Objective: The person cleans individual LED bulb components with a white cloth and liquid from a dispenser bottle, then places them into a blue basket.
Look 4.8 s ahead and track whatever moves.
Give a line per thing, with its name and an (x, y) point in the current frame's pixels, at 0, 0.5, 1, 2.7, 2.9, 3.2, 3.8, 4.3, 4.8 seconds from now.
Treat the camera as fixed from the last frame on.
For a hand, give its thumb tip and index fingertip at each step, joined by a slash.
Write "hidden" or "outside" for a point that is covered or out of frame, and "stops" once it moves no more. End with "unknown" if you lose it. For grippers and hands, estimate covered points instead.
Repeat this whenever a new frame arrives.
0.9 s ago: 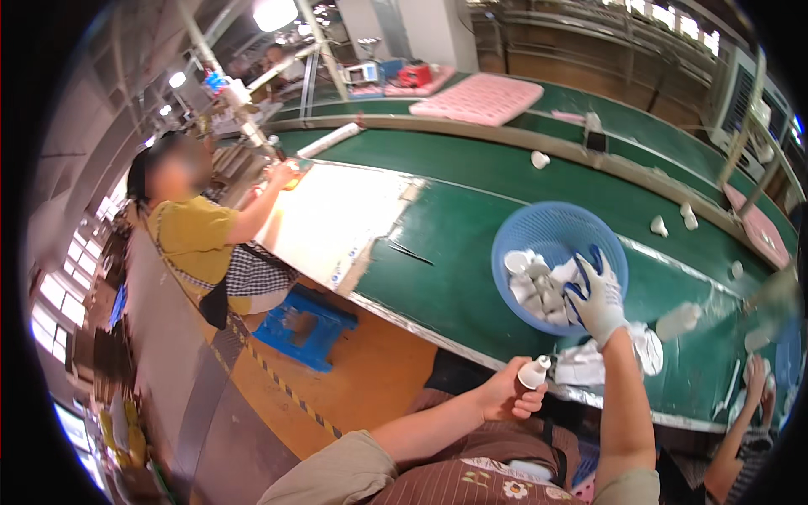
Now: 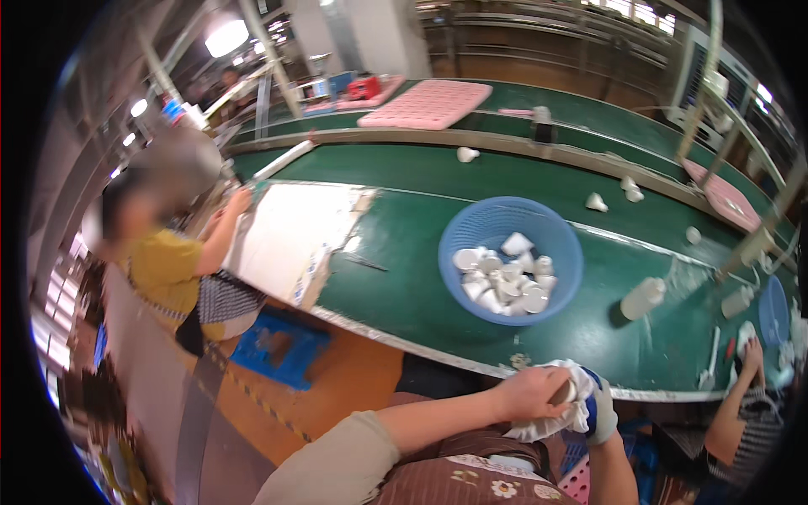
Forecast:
white cloth: (562, 407) (575, 349) (575, 350) (546, 350) (537, 354) (563, 348) (559, 350) (559, 349) (547, 355)
white LED bulb housing: (563, 391) (526, 180) (453, 173) stops
left hand: (567, 406)/(567, 376) (511, 181)/(498, 192) (543, 271)/(538, 261) (547, 384)/(552, 368) (539, 348)/(553, 347) (543, 390)/(534, 368) (535, 387)/(537, 365) (531, 371)/(529, 374) (496, 328)/(524, 356)
right hand: (564, 397)/(570, 369) (598, 357)/(613, 339) (596, 358)/(610, 341) (551, 355)/(563, 334) (545, 334)/(554, 317) (580, 336)/(592, 319) (577, 342)/(588, 327) (578, 342)/(590, 327) (565, 355)/(581, 330)

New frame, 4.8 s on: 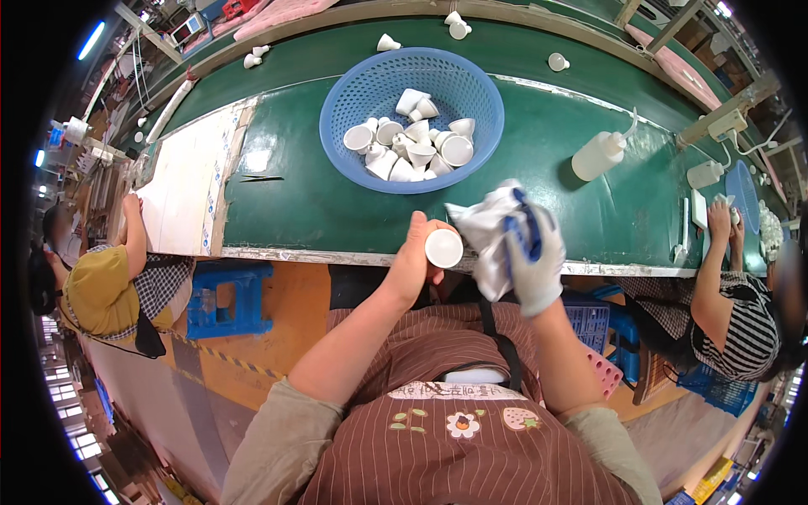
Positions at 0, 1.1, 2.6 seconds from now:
white cloth: (487, 234) (474, 208) (474, 208)
white LED bulb housing: (443, 247) (407, 233) (440, 249)
left hand: (412, 212)/(458, 239) (414, 255)/(411, 234) (432, 273)/(423, 233)
right hand: (509, 231)/(523, 198) (412, 103)/(410, 87) (483, 257)/(465, 235)

